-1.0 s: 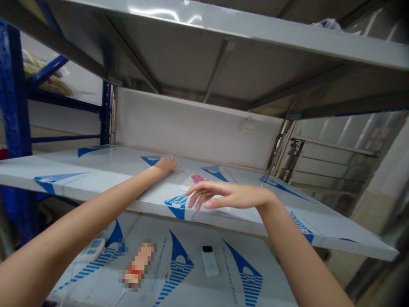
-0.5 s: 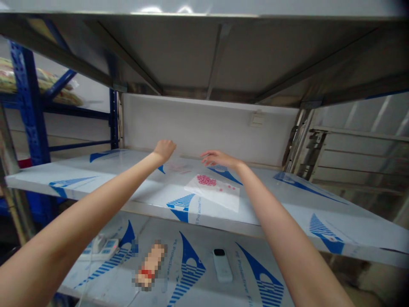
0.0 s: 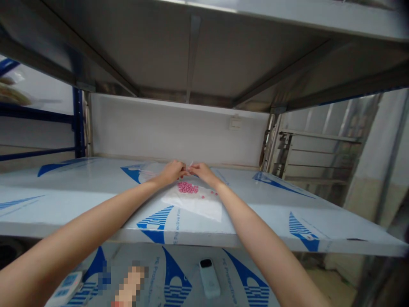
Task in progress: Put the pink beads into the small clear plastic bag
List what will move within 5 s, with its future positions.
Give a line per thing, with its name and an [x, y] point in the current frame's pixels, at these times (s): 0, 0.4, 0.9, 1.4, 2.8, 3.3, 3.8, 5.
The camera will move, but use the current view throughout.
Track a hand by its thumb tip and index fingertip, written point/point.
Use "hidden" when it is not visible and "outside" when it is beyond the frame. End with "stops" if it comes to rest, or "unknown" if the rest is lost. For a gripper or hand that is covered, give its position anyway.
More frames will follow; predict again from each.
small clear plastic bag: [188, 170] [188, 170] [186, 168] [192, 167] [185, 158] [185, 160] [193, 166] [188, 162]
pink bead: hidden hidden hidden hidden [189, 182] [193, 168] [195, 162] hidden
left hand: [188, 172]/[184, 176] [187, 170]/[187, 170] [188, 170]/[187, 173] [192, 168]/[190, 173] [189, 160]/[185, 149] [189, 164]/[188, 148] [196, 171]/[194, 159] [191, 167]/[190, 156]
right hand: [187, 168]/[188, 174] [187, 167]/[186, 171] [185, 168]/[185, 169] [190, 166]/[190, 167] [191, 185]/[188, 184] [193, 169]/[194, 169] [193, 163]/[192, 163] [195, 160]/[196, 159]

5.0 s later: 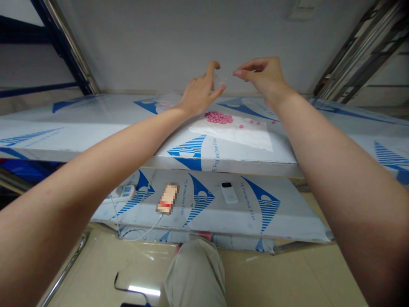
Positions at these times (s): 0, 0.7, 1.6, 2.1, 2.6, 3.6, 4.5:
small clear plastic bag: [219, 79] [217, 83] [225, 92] [219, 89] [221, 88] [222, 85] [218, 82]
pink bead: [251, 122] [251, 122] [251, 122] [250, 120] [250, 97] hidden hidden
pink bead: [273, 121] [273, 121] [273, 121] [273, 121] [273, 121] [273, 121] [221, 78]
left hand: [224, 87]/[221, 70] [223, 88]/[220, 71] [230, 101]/[228, 84] [225, 97]/[223, 80] [226, 97]/[224, 79] [228, 92]/[226, 76] [227, 89]/[222, 76]
right hand: [230, 74]/[231, 74] [223, 108]/[226, 103] [225, 93]/[227, 93] [253, 125]/[253, 122] [245, 100]/[248, 101] [307, 143]/[304, 136] [217, 79]/[217, 82]

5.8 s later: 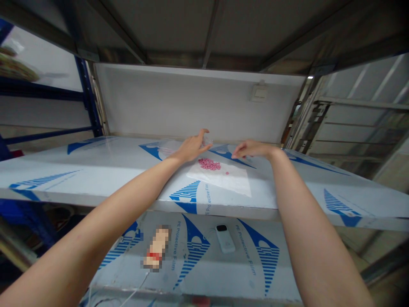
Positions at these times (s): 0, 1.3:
left hand: [213, 145]/[209, 134] [208, 132]/[209, 135]
right hand: [231, 158]/[234, 157] [218, 135]/[221, 134]

